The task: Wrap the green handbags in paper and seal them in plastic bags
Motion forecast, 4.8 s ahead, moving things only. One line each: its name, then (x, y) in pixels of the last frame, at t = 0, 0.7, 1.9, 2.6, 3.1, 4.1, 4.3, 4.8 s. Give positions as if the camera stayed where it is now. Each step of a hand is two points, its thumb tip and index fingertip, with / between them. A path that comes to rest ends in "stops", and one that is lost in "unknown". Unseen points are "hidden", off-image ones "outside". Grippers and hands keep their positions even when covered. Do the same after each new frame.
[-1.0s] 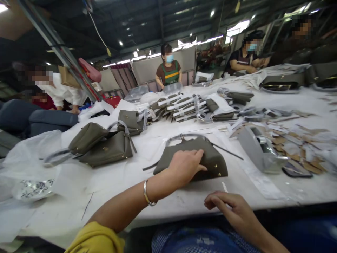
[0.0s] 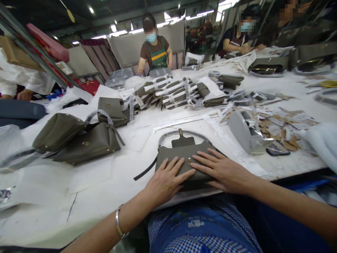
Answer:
white tissue paper sheet: (182, 132) (182, 132) (155, 135) (182, 152) (187, 160) stops
left hand: (182, 187)/(192, 171) (190, 200)/(194, 176) (188, 197)/(189, 174) (189, 195)/(192, 174) (186, 195)/(189, 178) (185, 179)/(189, 166) stops
right hand: (209, 180)/(192, 167) (200, 183)/(190, 171) (170, 146)/(162, 136) (204, 162)/(184, 157) (208, 174)/(189, 171) (207, 183)/(193, 175) (202, 172)/(190, 167) (204, 173)/(188, 168)

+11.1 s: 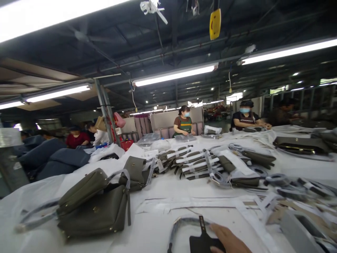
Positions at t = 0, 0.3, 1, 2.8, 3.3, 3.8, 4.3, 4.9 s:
olive green handbag: (205, 245) outside outside outside stops
right hand: (214, 248)/(206, 227) (206, 240)/(200, 221) outside unknown

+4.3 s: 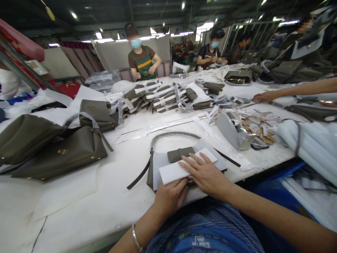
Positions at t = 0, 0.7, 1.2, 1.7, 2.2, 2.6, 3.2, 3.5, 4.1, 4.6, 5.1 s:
white tissue paper sheet: (182, 163) (182, 163) (182, 163) (182, 163) (182, 157) (185, 156) (184, 158) (186, 159) (189, 158) (184, 159) (181, 160)
white foam tube: hidden hidden hidden outside (310, 188) (207, 191) (207, 189) (209, 182) (203, 182) (167, 204) (167, 204)
left hand: (186, 188)/(190, 180) (184, 190)/(190, 181) (187, 172)/(190, 156) (190, 176)/(197, 164) (189, 175)/(193, 160) (192, 176)/(195, 160) (189, 183)/(196, 162) (188, 182)/(196, 163) (200, 185)/(195, 162) (194, 181)/(196, 162) (192, 179)/(195, 164)
right hand: (191, 174)/(180, 164) (186, 176)/(178, 165) (186, 178)/(181, 165) outside (302, 193)/(296, 181) (221, 184)/(213, 182) (218, 185)/(210, 179) (226, 175)/(221, 172) (222, 175)/(219, 174) (225, 177)/(220, 173) (213, 172)/(204, 164)

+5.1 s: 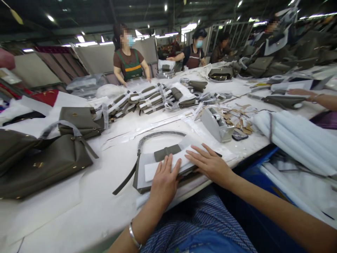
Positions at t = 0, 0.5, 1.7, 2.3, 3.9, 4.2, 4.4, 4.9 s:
olive green handbag: (170, 164) (166, 167) (167, 170) (162, 163) (160, 156) (156, 154) (158, 153) (164, 154)
white tissue paper sheet: (168, 159) (167, 160) (169, 165) (161, 159) (154, 151) (150, 150) (151, 148) (159, 148)
flat white foam pad: (171, 164) (169, 164) (166, 165) (156, 163) (150, 155) (145, 154) (148, 155) (152, 153)
translucent paper strip: hidden hidden hidden (225, 138) (203, 182) (197, 182) (196, 190) hidden
left hand: (178, 175)/(180, 160) (175, 175)/(188, 161) (179, 178)/(181, 163) (164, 171)/(167, 156) (158, 167)/(157, 150) (158, 166)/(155, 150) (156, 166)/(155, 150) (160, 170)/(160, 150)
right hand: (197, 166)/(186, 160) (196, 165)/(187, 160) (199, 165)/(201, 159) (223, 147)/(222, 147) (186, 150)/(182, 148) (178, 161)/(175, 156) (187, 160)/(188, 148) (189, 142)/(183, 137)

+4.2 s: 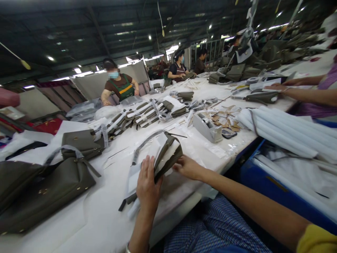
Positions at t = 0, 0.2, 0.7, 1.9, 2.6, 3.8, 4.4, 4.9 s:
olive green handbag: (155, 162) (157, 161) (162, 161) (159, 168) (165, 173) stops
white tissue paper sheet: (148, 157) (149, 156) (158, 155) (154, 161) (163, 168) stops
flat white foam pad: (145, 163) (148, 164) (152, 162) (152, 166) (165, 172) stops
translucent paper strip: (197, 184) (199, 193) hidden (191, 204) (184, 191) (186, 200) (182, 193) (184, 194)
left hand: (158, 173)/(153, 157) (157, 174)/(153, 158) (161, 177)/(158, 158) (160, 179)/(164, 161) (175, 181)/(179, 170) (174, 182)/(178, 169) (172, 182)/(177, 169) (172, 182)/(179, 166)
right hand: (177, 166)/(174, 162) (186, 164)/(185, 153) (185, 147)/(180, 143) (177, 180)/(175, 174) (170, 152)/(170, 154) (162, 137)/(162, 139) (186, 167)/(176, 168) (189, 174)/(179, 172)

